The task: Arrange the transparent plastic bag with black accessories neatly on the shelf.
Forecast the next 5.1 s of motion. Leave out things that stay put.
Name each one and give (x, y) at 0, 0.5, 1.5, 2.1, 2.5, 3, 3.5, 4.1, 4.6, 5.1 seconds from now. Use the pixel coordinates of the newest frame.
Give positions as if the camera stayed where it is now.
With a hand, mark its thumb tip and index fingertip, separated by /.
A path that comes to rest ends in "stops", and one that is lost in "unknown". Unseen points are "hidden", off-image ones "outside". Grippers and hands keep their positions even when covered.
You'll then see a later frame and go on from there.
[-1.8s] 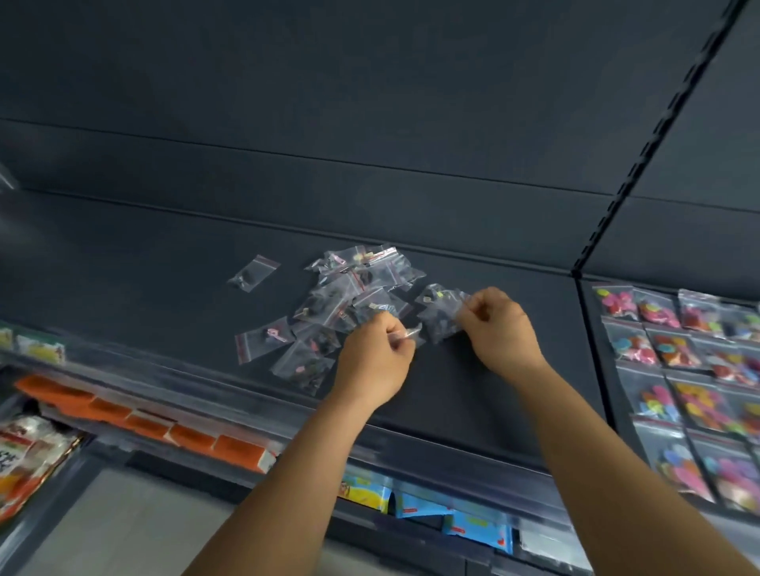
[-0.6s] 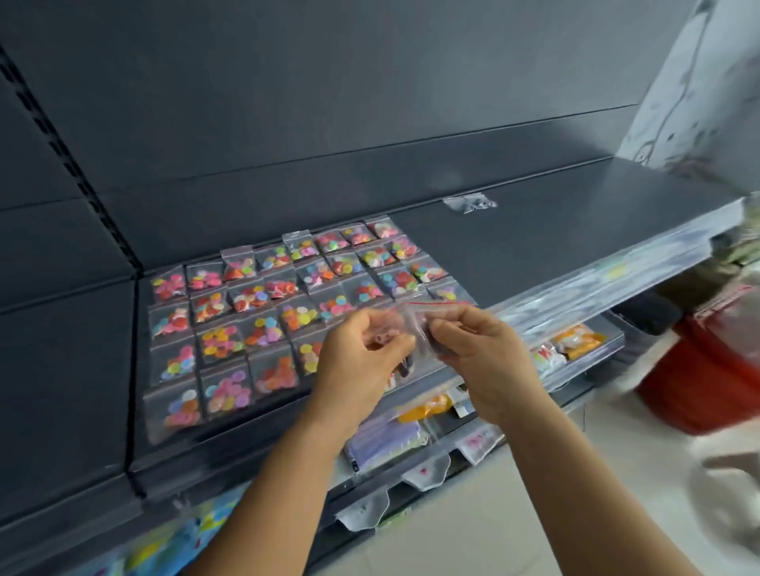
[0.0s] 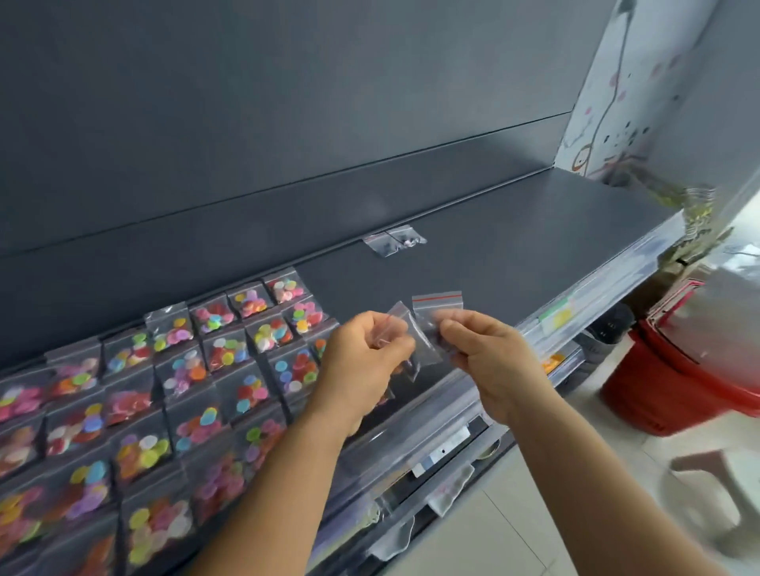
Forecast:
clear zip bag with pink and dark accessories: (401, 336) (424, 262) (419, 222) (420, 221) (424, 227) stops
clear zip bag with black accessories: (438, 318) (450, 239) (437, 221) (439, 219) stops
left hand: (409, 339)/(406, 330) (425, 251)/(419, 238) (446, 229)/(436, 221) (445, 234)/(437, 220) (435, 228)/(417, 204) (350, 342)/(304, 307) outside unknown
right hand: (438, 325)/(428, 319) (456, 232)/(451, 237) (457, 220)/(444, 221) (452, 223)/(438, 219) (438, 226)/(426, 206) (358, 328)/(332, 292) outside outside outside outside

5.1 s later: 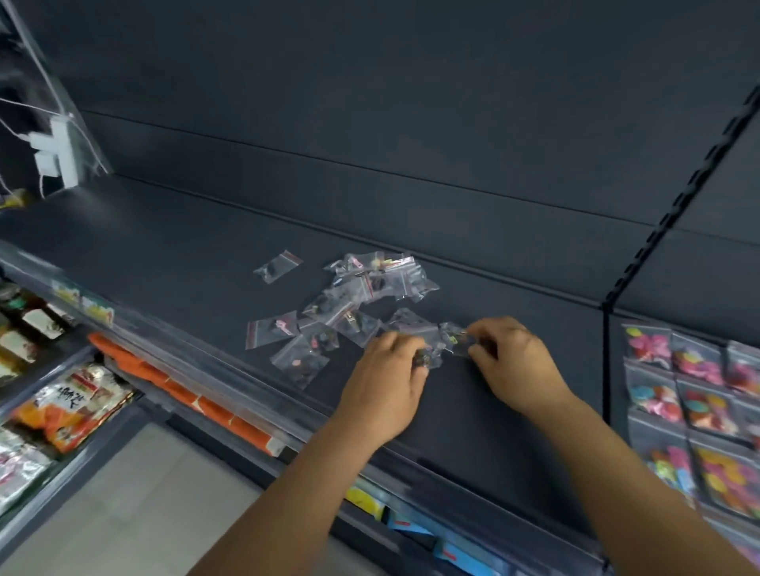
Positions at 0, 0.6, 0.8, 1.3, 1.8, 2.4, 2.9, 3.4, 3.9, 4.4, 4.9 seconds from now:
clear zip bag with metallic accessories: (414, 331) (426, 335) (431, 336) (600, 362) outside outside outside outside outside outside outside
clear zip bag with metallic accessories: (455, 337) (462, 341) (458, 344) (669, 371) outside outside outside outside outside outside outside
left hand: (425, 357)/(424, 334) (427, 347)/(419, 331) (424, 348)/(419, 330) (618, 399)/(610, 385) outside outside outside outside outside outside outside
right hand: (476, 345)/(468, 331) (476, 349)/(482, 346) (474, 345)/(473, 354) (671, 370)/(703, 354) outside unknown

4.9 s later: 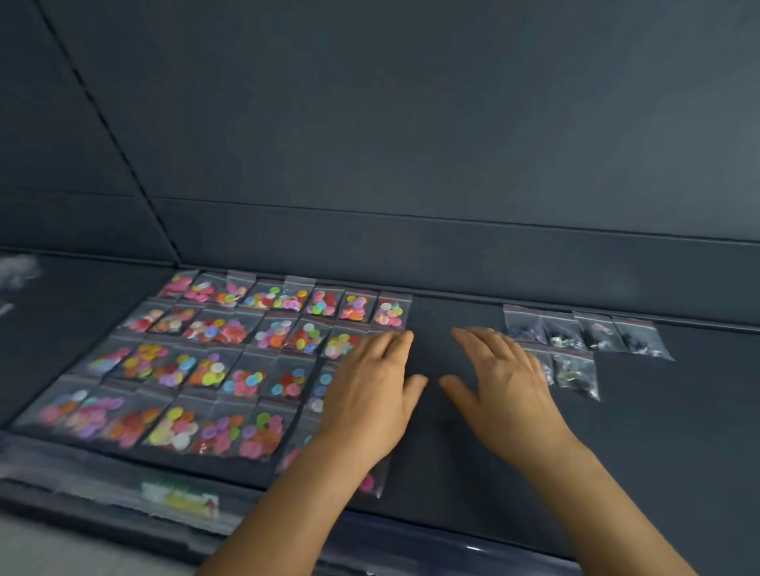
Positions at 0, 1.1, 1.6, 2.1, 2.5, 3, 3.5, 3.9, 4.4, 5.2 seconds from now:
clear zip bag with dark metal accessories: outside outside outside outside outside outside (41, 340) (182, 440) (416, 524) (609, 379)
clear zip bag with black accessories: outside outside outside (4, 311) (46, 312) (32, 302) (96, 338) (249, 449) (483, 526) (670, 391)
left hand: (425, 365)/(410, 313) outside outside outside outside outside (55, 351)/(56, 338) (200, 440)/(200, 442) (432, 490)/(433, 500) (601, 352)/(607, 363)
right hand: (440, 372)/(453, 322) outside outside outside (26, 310)/(50, 302) (20, 293)/(12, 285) (92, 328)/(59, 334) (226, 453)/(202, 457) (484, 534)/(460, 535) (702, 405)/(685, 407)

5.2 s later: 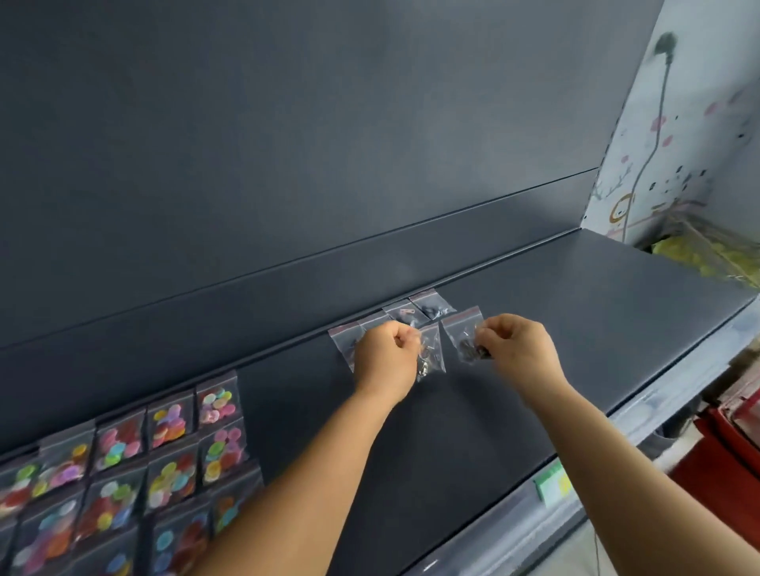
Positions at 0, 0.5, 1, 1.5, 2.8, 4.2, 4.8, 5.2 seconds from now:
clear zip bag with dark metal accessories: (427, 350) (437, 338) (439, 340) (431, 342) stops
left hand: (413, 332)/(420, 338) (425, 322)/(417, 308) (436, 340)/(434, 339) (424, 349)/(397, 318) unknown
right hand: (484, 333)/(476, 341) (468, 320)/(465, 312) (458, 333)/(454, 332) (428, 348)/(416, 311) unknown

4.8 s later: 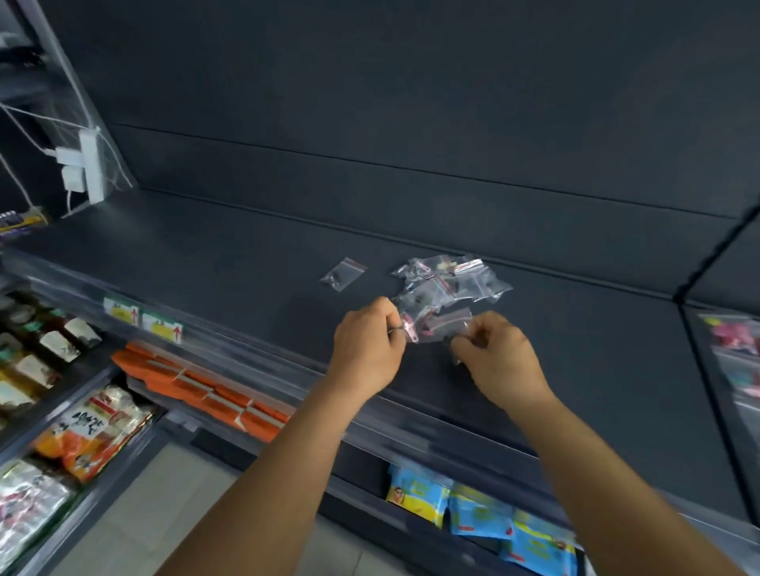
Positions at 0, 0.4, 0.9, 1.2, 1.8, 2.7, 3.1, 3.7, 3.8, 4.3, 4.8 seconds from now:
clear zip bag with pink accessory: (406, 327) (659, 353) outside outside outside outside outside outside outside stops
clear zip bag with black accessories: (446, 325) (730, 342) outside hidden outside outside outside outside outside stops
left hand: (397, 325)/(398, 326) (657, 368)/(622, 330) outside outside outside outside outside outside outside outside outside
right hand: (456, 340)/(465, 340) (671, 347)/(664, 352) outside outside outside outside outside outside outside outside outside

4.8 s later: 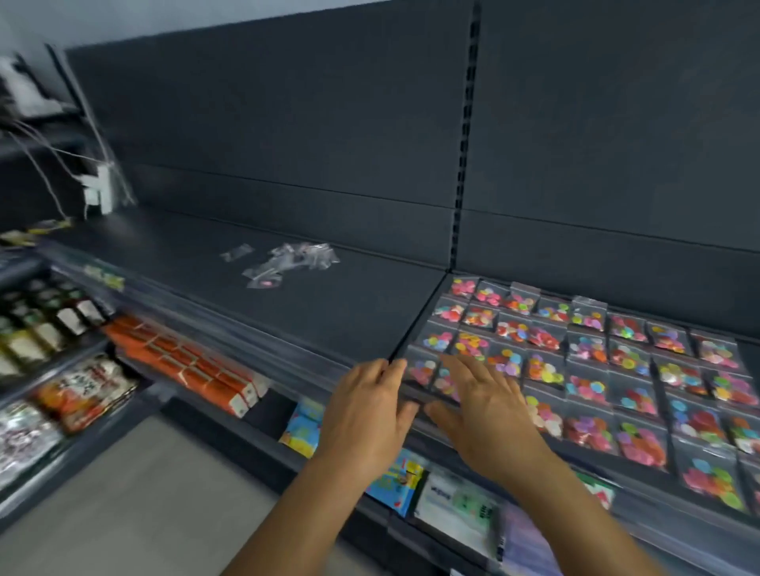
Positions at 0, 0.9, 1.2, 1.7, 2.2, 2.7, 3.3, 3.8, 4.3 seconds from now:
clear zip bag with dark metal accessories: hidden (259, 269) (259, 269) (257, 271) (255, 264) (299, 281) (508, 354) outside outside
clear zip bag with dark accessories: hidden hidden (277, 259) (274, 257) (288, 264) (335, 284) (536, 356) outside outside
left hand: (418, 391)/(404, 343) (268, 281)/(263, 258) (258, 267)/(251, 256) (259, 272)/(255, 261) (254, 266)/(254, 264) (300, 274)/(300, 280) (512, 341)/(504, 355) outside outside
right hand: (424, 395)/(440, 343) (273, 273)/(283, 248) (274, 262)/(285, 240) (280, 262)/(280, 259) (293, 263)/(285, 262) (347, 276)/(344, 274) (546, 345)/(546, 350) outside outside

